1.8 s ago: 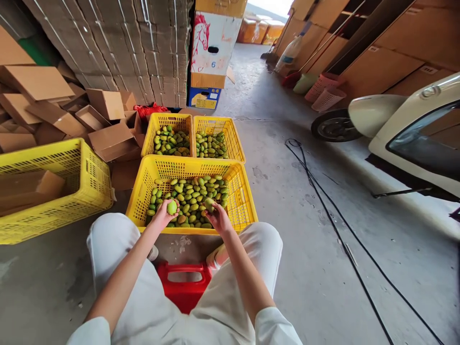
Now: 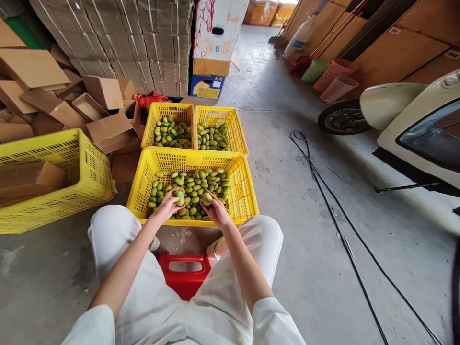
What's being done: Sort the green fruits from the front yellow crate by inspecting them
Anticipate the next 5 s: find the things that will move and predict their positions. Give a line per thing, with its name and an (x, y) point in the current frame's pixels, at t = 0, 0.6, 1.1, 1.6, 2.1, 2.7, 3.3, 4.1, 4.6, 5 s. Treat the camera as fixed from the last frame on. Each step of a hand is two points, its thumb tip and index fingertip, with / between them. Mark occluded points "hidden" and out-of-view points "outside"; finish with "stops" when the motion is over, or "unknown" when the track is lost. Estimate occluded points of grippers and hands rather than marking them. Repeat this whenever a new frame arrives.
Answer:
small green mango: (207, 199) (213, 202) (209, 198) (214, 201) (216, 203) (212, 201) (209, 199) (203, 202) (208, 205) (210, 199)
left hand: (182, 197)/(180, 190) (178, 193)/(177, 192) (180, 192)/(176, 196) (184, 194)/(180, 193) (179, 192)/(179, 193) (182, 192)/(181, 204) (184, 196)/(180, 199) (185, 196)/(180, 193) (179, 190)/(177, 201) (180, 192)/(180, 195)
right hand: (207, 198)/(208, 193) (214, 192)/(211, 194) (206, 198)/(210, 192) (213, 191)/(211, 200) (215, 192)/(212, 197) (214, 191)/(210, 197) (205, 197)/(208, 195) (198, 203)/(205, 197) (207, 195)/(207, 203) (205, 201)/(209, 193)

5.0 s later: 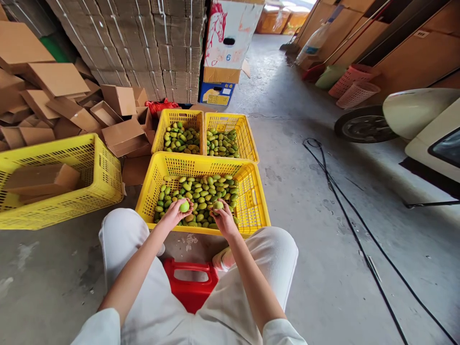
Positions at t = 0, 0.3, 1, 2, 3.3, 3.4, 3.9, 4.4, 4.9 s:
small green mango: (184, 206) (190, 207) (187, 206) (190, 206) (186, 204) (186, 203) (184, 206) (193, 208) (179, 207)
left hand: (189, 198)/(188, 201) (192, 201)/(193, 201) (192, 200)/(186, 203) (193, 203)/(193, 199) (196, 207)/(191, 202) (192, 201)/(191, 198) (197, 205)/(188, 204) (196, 206)/(193, 203) (181, 194)/(181, 202)
right hand: (213, 208)/(218, 200) (213, 204)/(212, 202) (213, 203)/(212, 204) (215, 204)/(216, 202) (219, 204)/(217, 201) (221, 207)/(220, 201) (212, 205)/(214, 203) (222, 199)/(221, 206) (217, 203)/(217, 206)

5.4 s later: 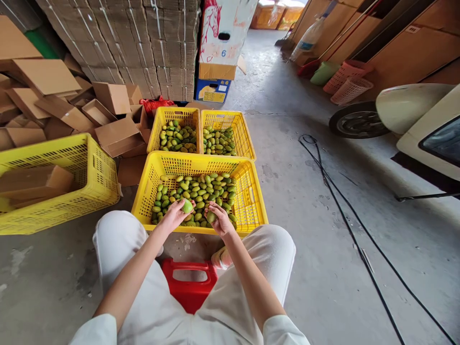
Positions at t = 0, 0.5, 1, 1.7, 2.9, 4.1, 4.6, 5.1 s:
small green mango: (186, 206) (180, 211) (181, 209) (175, 204) (185, 203) (175, 205) (184, 201) (184, 202)
small green mango: (211, 217) (213, 213) (209, 219) (218, 211) (212, 204) (217, 208) (214, 204) (214, 205)
left hand: (187, 199)/(185, 200) (186, 198)/(183, 204) (193, 208)/(186, 206) (185, 201)/(179, 199) (188, 201)/(186, 196) (185, 202)/(180, 201) (187, 199)/(184, 196) (182, 198)/(184, 194)
right hand: (209, 206)/(211, 203) (214, 206)/(212, 204) (205, 209)/(207, 213) (215, 203)/(218, 204) (215, 203)/(215, 200) (216, 201)/(216, 201) (213, 201)/(214, 200) (218, 201)/(215, 198)

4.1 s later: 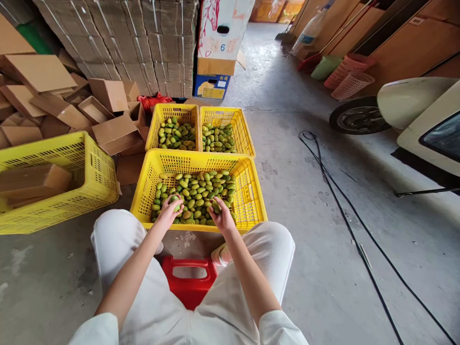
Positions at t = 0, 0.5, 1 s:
small green mango: (175, 203) (184, 199) (183, 200)

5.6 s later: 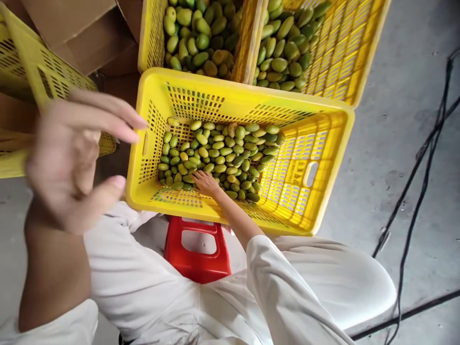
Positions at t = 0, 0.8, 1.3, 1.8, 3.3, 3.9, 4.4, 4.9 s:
small yellow-green mango: hidden hidden hidden hidden (242, 184) (229, 182) (230, 199) (239, 193)
left hand: (139, 165)/(168, 146) (139, 158)/(138, 171) (138, 151)/(138, 181) (154, 153)/(158, 167) (242, 172)/(256, 172) (239, 165)/(246, 169) (254, 190)/(245, 186) (253, 181)/(250, 183)
right hand: (194, 188)/(189, 177) (182, 176)/(179, 173) unknown

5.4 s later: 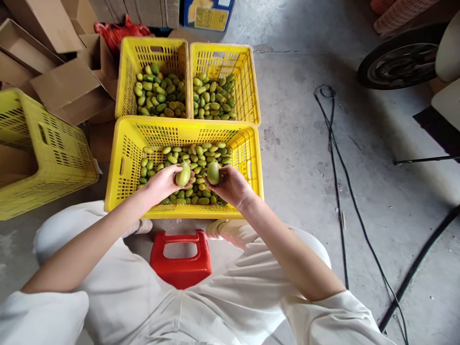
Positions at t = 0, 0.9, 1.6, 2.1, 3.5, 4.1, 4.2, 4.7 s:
small yellow-green mango: (183, 174) (175, 172) (180, 176) (180, 171) (173, 175) (172, 167) (174, 170) (176, 166)
small green mango: (213, 172) (217, 177) (219, 178) (217, 178) (219, 183) (219, 173) (219, 173) (215, 173)
left hand: (184, 168)/(189, 165) (178, 163)/(177, 163) (190, 171)/(186, 171) (179, 160)/(185, 160) (188, 155)/(180, 170) (187, 164)/(183, 162) (190, 162)/(184, 165) (190, 162)/(181, 163)

